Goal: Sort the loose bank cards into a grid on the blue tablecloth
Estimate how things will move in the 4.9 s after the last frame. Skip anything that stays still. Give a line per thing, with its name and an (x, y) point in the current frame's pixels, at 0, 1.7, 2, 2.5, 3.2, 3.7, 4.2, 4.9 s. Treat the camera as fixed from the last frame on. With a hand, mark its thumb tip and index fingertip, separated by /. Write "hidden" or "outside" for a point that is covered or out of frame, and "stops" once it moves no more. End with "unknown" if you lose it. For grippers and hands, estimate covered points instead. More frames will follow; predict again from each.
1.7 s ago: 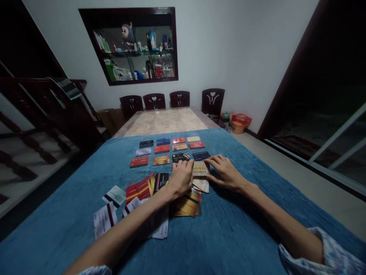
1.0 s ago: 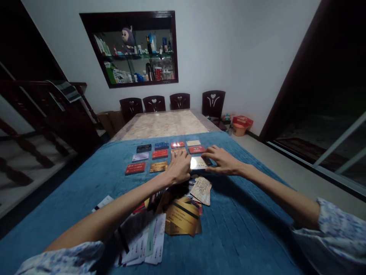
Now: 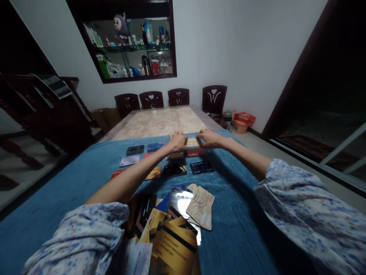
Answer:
left hand: (186, 148)/(186, 147) (185, 149)/(186, 147) (182, 146)/(186, 143) (180, 151)/(184, 149) (174, 182)/(181, 180) (181, 201)/(185, 195) (173, 192)/(176, 188) (166, 202)/(173, 192)
right hand: (201, 147)/(199, 145) (200, 147)/(198, 145) (200, 145)/(197, 142) (202, 144)/(197, 145) (194, 168)/(189, 170) (186, 188)/(186, 189) (185, 197)/(183, 194) (183, 202)/(177, 192)

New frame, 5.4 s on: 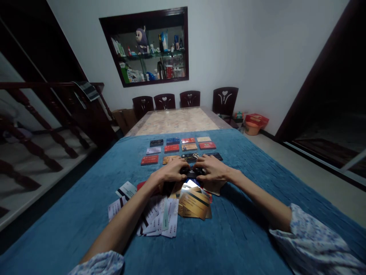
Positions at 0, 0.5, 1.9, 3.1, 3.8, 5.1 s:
black bank card: (192, 171) (192, 170) (188, 161) (184, 158) (184, 156) (179, 157)
left hand: (185, 177)/(190, 172) (186, 175)/(188, 169) (178, 161)/(183, 160) (173, 160)/(179, 154) (177, 163)/(180, 153) (170, 163)/(173, 157)
right hand: (198, 178)/(193, 171) (202, 175)/(196, 170) (197, 159)/(192, 156) (194, 161)/(187, 152) (194, 160)/(188, 150) (184, 163)/(181, 153)

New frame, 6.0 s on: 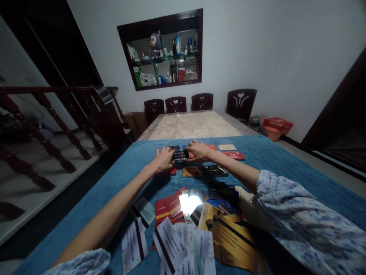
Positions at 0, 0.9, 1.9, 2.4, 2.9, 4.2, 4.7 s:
black bank card: (180, 156) (174, 148) (173, 148) stops
left hand: (172, 163)/(176, 156) (167, 153)/(170, 149) (166, 155)/(170, 152) unknown
right hand: (187, 161)/(186, 153) (179, 152)/(180, 147) (180, 152)/(178, 149) (181, 153)/(179, 148) (180, 148)/(179, 147) (182, 184)/(182, 186) (179, 205)/(179, 204)

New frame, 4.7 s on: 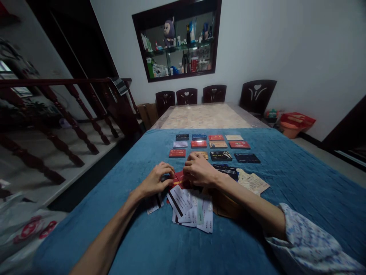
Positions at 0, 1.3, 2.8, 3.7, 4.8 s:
pale lavender bank card: (180, 201) (179, 192) (175, 172) (176, 169) (176, 169)
left hand: (173, 181)/(174, 182) (177, 200)/(183, 186) (167, 177)/(173, 168) (167, 176)/(172, 164) (168, 176)/(172, 163)
right hand: (187, 177)/(187, 177) (185, 180)/(185, 180) (186, 173)/(179, 167) (188, 175)/(179, 162) (184, 177)/(182, 164)

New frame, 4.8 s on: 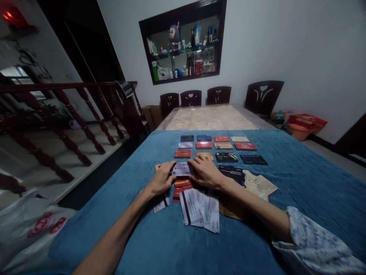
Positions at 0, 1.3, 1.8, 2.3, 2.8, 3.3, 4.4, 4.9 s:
pale lavender bank card: (181, 169) (183, 152) (184, 146) (185, 144) stops
left hand: (174, 176)/(178, 164) (177, 159)/(180, 151) (179, 152)/(181, 145) (180, 148)/(182, 144) (179, 149)/(181, 147) (179, 150)/(182, 148) (179, 149)/(182, 145) (182, 152)/(186, 149)
right hand: (190, 177)/(188, 165) (190, 159)/(190, 152) (192, 151)/(190, 146) (192, 148)/(190, 145) (192, 147)/(190, 145) (191, 148)/(189, 144) (194, 146)/(191, 143) (202, 150)/(201, 151)

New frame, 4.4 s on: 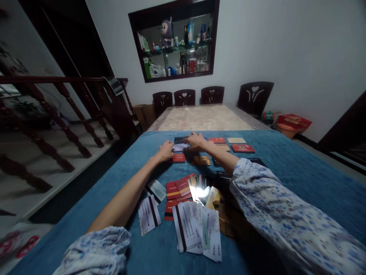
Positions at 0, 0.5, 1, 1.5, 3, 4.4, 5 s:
black bank card: hidden hidden hidden (225, 177) (228, 178) (225, 169) (224, 164)
left hand: (172, 153)/(175, 148) (175, 157)/(180, 153) (185, 165)/(191, 161) (207, 175)/(214, 173) (218, 183)/(224, 180) (212, 174)/(224, 162) (211, 169)/(220, 158)
right hand: (188, 149)/(185, 146) (197, 154)/(196, 155) (212, 164)/(212, 167) (232, 176)/(231, 175) (241, 189)/(232, 178) (242, 172)/(230, 164) (241, 173)/(227, 157)

